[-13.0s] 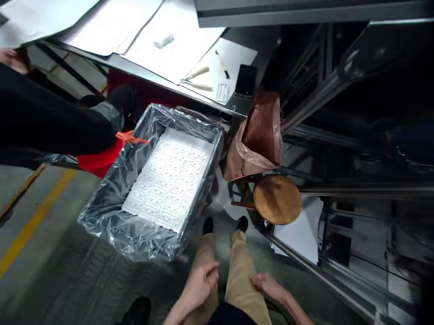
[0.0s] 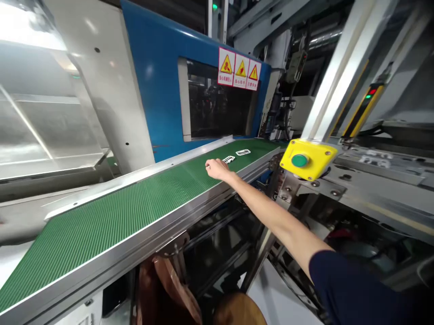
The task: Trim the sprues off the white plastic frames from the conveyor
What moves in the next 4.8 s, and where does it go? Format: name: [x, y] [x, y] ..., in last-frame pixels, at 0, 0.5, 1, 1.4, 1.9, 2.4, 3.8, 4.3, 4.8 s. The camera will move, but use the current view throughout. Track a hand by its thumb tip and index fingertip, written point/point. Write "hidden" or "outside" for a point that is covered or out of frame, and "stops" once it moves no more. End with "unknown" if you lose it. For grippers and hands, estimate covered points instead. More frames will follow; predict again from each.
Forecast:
white plastic frame: hidden hidden [208, 173] [148, 261] outside outside outside outside outside

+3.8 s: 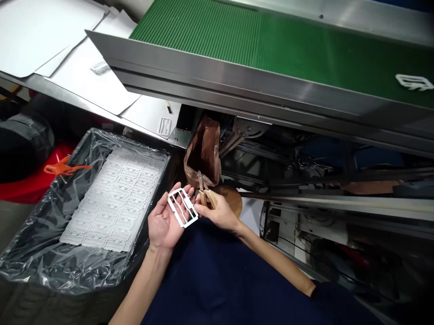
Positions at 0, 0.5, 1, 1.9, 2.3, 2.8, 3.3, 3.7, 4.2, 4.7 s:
white plastic frame: [182, 207] [195, 213] [196, 222] [199, 247] [203, 247] [205, 247] [205, 238] [204, 236] [202, 239] [200, 243]
cutting pliers with beige handles: [205, 191] [216, 200] [214, 207] [219, 226] [220, 226] [223, 225] [234, 202] [207, 205] [201, 213] [198, 220]
left hand: [168, 195]/[177, 182] [180, 196]/[190, 194] [186, 208]/[185, 209] [197, 228]/[193, 235] [201, 223]/[195, 232] [204, 223]/[198, 233] [206, 229]/[208, 219] [203, 210]/[217, 222] [207, 215]/[219, 226] [208, 224]/[215, 229]
right hand: [195, 207]/[198, 204] [207, 216]/[210, 210] [208, 223]/[208, 217] [230, 237]/[220, 221] [235, 235]/[227, 218] [234, 227]/[235, 221] [240, 209]/[242, 211] [221, 216]/[212, 209] [220, 220]/[212, 217] [219, 225]/[208, 220]

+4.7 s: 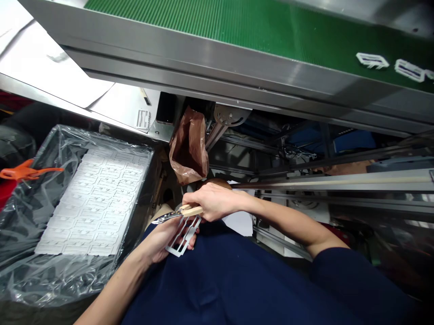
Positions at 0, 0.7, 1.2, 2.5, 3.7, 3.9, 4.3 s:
cutting pliers with beige handles: [180, 212] [194, 197] [185, 209] [205, 195] [213, 215] stops
right hand: [201, 215]/[190, 211] [206, 205]/[198, 200] [202, 215]/[192, 212] [206, 207]/[206, 201] [223, 221]/[217, 208] [225, 222]/[218, 210] [223, 220]/[220, 216]

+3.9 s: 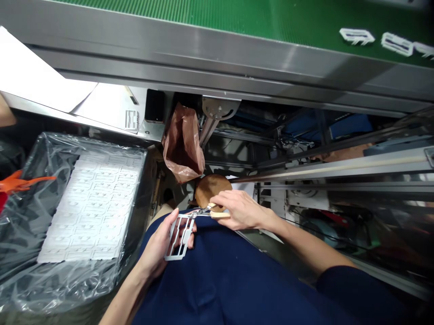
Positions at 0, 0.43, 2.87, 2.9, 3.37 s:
cutting pliers with beige handles: [209, 212] [209, 212] outside outside outside
right hand: [221, 218]/[214, 207] [218, 216]/[215, 212] outside outside [350, 5]/outside

